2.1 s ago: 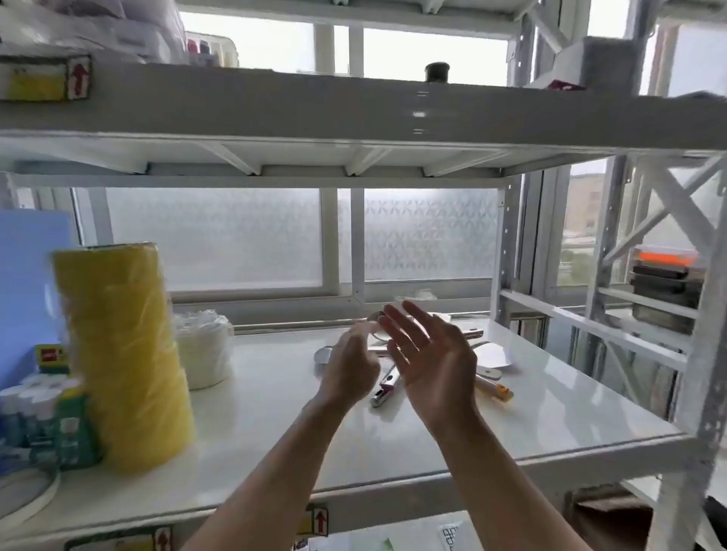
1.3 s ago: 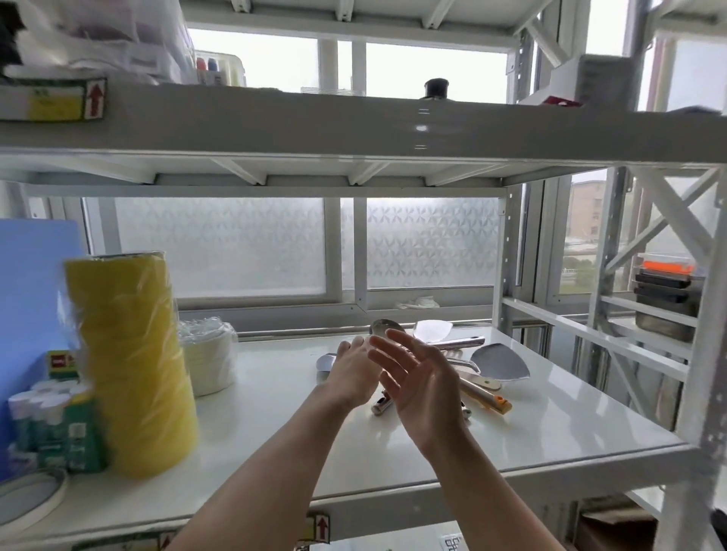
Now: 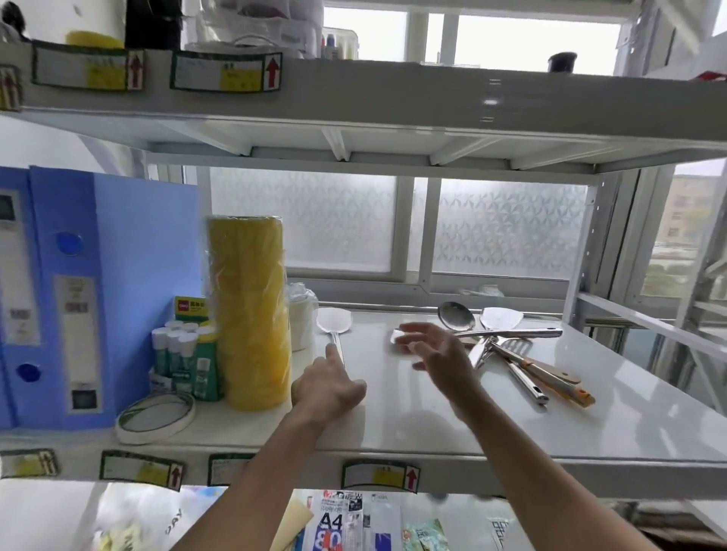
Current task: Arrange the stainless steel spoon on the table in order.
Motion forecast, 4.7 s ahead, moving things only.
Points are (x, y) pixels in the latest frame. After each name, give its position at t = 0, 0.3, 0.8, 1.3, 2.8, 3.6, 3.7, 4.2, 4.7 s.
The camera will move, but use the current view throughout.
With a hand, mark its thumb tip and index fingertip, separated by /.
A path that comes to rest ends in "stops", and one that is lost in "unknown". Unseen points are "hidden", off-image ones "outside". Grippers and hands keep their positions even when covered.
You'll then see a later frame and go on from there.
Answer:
stainless steel spatula: (477, 334) (460, 334) (460, 333) (447, 316) (348, 344) (345, 342) (344, 343) (349, 344) (354, 344)
stainless steel spatula: (491, 337) (491, 337) (491, 337) (491, 337) (495, 324) (356, 335) (355, 338) (357, 341) (363, 343)
left hand: (356, 381)/(331, 348) (354, 374)/(334, 348) (351, 382)/(339, 350) (346, 378)/(334, 356) (385, 379)/(372, 367) (372, 376)/(363, 367) (373, 375)/(361, 373) (379, 377)/(378, 358) (383, 377)/(381, 361)
right hand: (414, 348)/(400, 332) (514, 335)/(498, 318) (539, 336)/(526, 338) (474, 328)/(483, 332) (483, 349)/(497, 340) (376, 365)/(369, 350) (370, 363)/(366, 348) (381, 363)/(377, 357) (522, 356)/(525, 347)

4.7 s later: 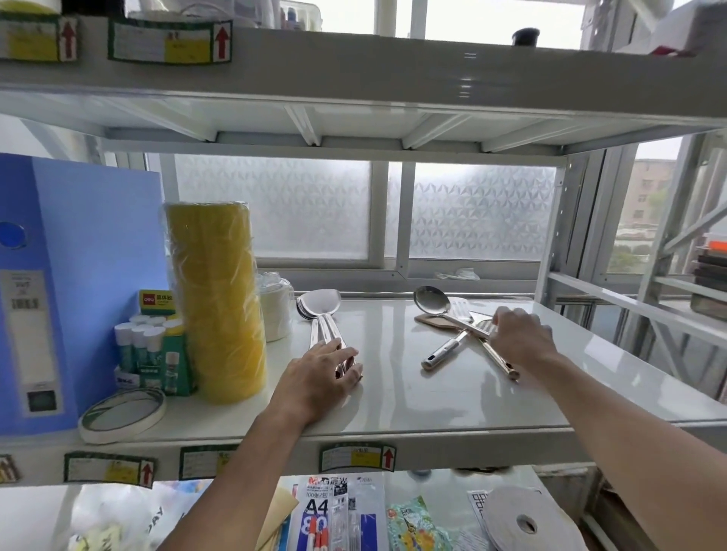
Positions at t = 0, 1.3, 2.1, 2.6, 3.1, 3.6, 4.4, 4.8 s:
steel ladles with orange handles: (479, 331) (584, 338) stops
slotted steel turner: (458, 340) (458, 340) (458, 340) (473, 329) (507, 319) (551, 336) (524, 333) (524, 333)
wooden spatula: (466, 329) (466, 329) (466, 329) (466, 329) (466, 329) (466, 329) (467, 330) (407, 313)
left hand: (359, 362)/(357, 346) (359, 361)/(359, 350) (342, 355)/(344, 342) (356, 359)/(357, 347) (357, 360)/(357, 347) (357, 360)/(357, 351) (351, 359)/(350, 353) (351, 362)/(348, 351)
right hand: (494, 334)/(497, 325) (604, 356)/(599, 357) (518, 322)/(506, 311) (426, 355)/(444, 351) (505, 318)/(509, 321) (562, 344)/(563, 358) (503, 348)/(502, 334) (444, 330)/(432, 310)

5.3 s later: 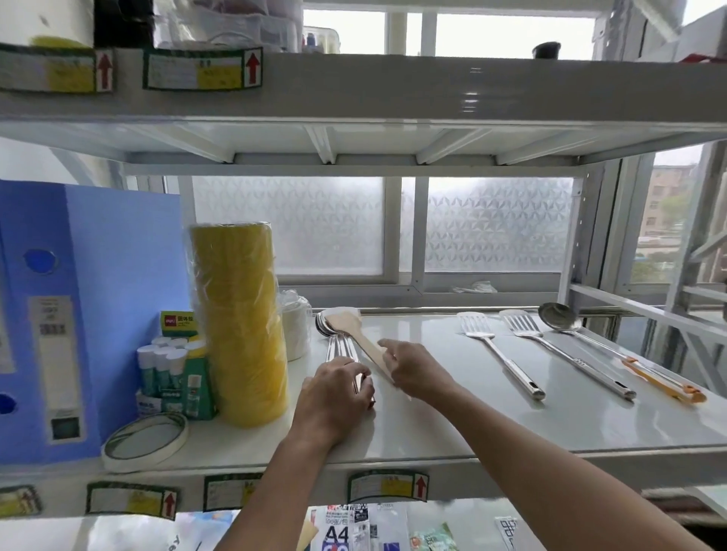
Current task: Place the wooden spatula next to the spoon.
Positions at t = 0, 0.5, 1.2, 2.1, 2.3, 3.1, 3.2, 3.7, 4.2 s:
stainless steel spatula: (342, 348) (342, 348) (342, 348) (342, 348) (342, 348) (341, 350) (342, 349) (375, 350) (373, 352)
stainless steel spatula: (351, 348) (351, 348) (351, 348) (351, 348) (351, 348) (351, 349) (352, 348) (383, 349) (380, 351)
slotted steel turner: (565, 354) (554, 351) (507, 349) (537, 356) stops
wooden spatula: (366, 343) (369, 348) (369, 348) (369, 348) (369, 348) (369, 348) (365, 343) (406, 358) (406, 358)
left hand: (369, 374)/(369, 373) (368, 377)/(368, 370) (368, 377)/(369, 369) (353, 370)/(350, 357) (326, 374)/(342, 360) (340, 392)/(348, 354) (338, 386)/(344, 352) (329, 389)/(340, 363) (341, 381)/(341, 371)
right hand: (392, 355)/(381, 352) (554, 365)/(550, 366) (522, 365)/(515, 354) (489, 360)/(489, 342) (392, 363)/(395, 340) (345, 375)/(343, 355) (345, 373)/(345, 353) (374, 378)/(380, 357) (369, 381)/(377, 365)

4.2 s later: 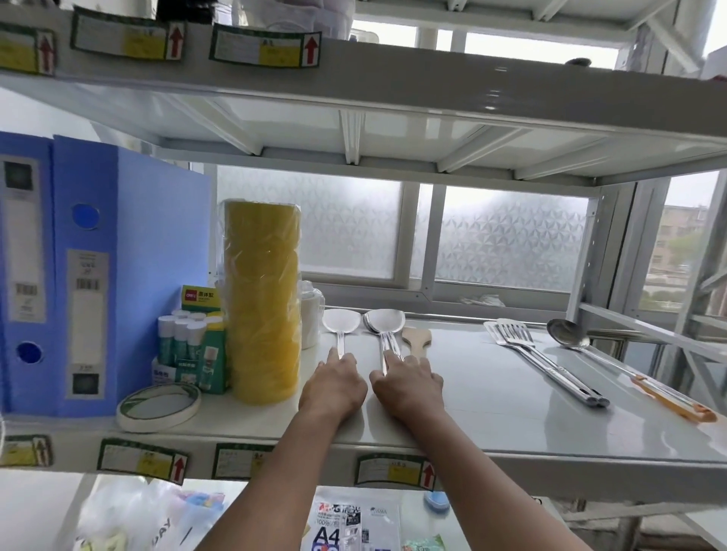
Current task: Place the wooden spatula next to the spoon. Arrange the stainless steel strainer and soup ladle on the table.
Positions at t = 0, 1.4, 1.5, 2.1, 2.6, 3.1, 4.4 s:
wooden spatula: (417, 353) (417, 353) (417, 353) (417, 353) (417, 353) (463, 358) (494, 364)
left hand: (352, 371)/(351, 363) (342, 371)/(342, 357) (342, 371)/(342, 356) (343, 370)/(342, 356) (347, 367)/(342, 356) (349, 365)/(342, 357) (384, 378)/(382, 375)
right hand: (380, 373)/(387, 360) (377, 371)/(384, 361) (377, 371)/(384, 363) (376, 371)/(382, 364) (383, 359)/(383, 367) (455, 369)/(453, 387) (406, 377)/(399, 363)

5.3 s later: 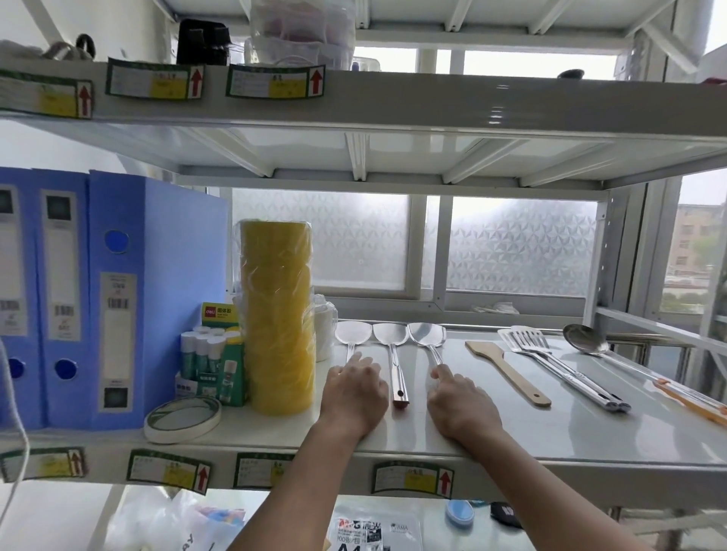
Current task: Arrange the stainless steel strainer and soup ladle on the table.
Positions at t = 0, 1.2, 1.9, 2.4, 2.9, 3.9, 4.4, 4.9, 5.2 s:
stainless steel spatula: (436, 358) (443, 367) (443, 367) (443, 367) (443, 367) (443, 367) (443, 367) (449, 362) (453, 363)
left hand: (375, 378)/(377, 384) (364, 382)/(357, 375) (356, 383)/(357, 376) (363, 385)/(359, 378) (356, 383)/(359, 378) (356, 381)/(358, 377) (360, 378)/(360, 370) (428, 397)/(415, 382) (421, 400)/(415, 384)
right hand: (441, 385)/(435, 375) (390, 397)/(389, 387) (392, 396)/(389, 389) (388, 396)/(386, 384) (393, 396)/(390, 391) (396, 394)/(397, 374) (415, 372)/(408, 359) (439, 391)/(433, 376) (441, 391)/(437, 380)

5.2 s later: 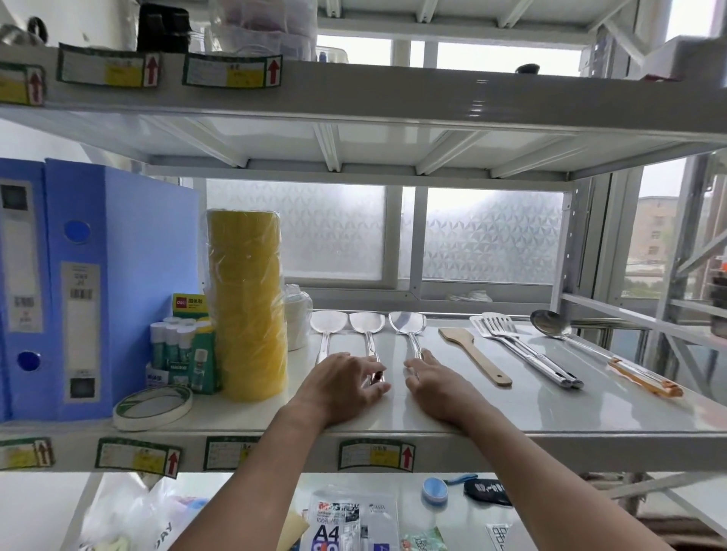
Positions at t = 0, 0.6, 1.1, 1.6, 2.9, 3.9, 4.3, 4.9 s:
right hand: (410, 374)/(407, 364) (411, 373)/(409, 368) (410, 373)/(409, 372) (412, 372)/(410, 369) (415, 373)/(413, 374) (411, 375)/(411, 368) (407, 359)/(416, 349) (484, 374)/(479, 367)

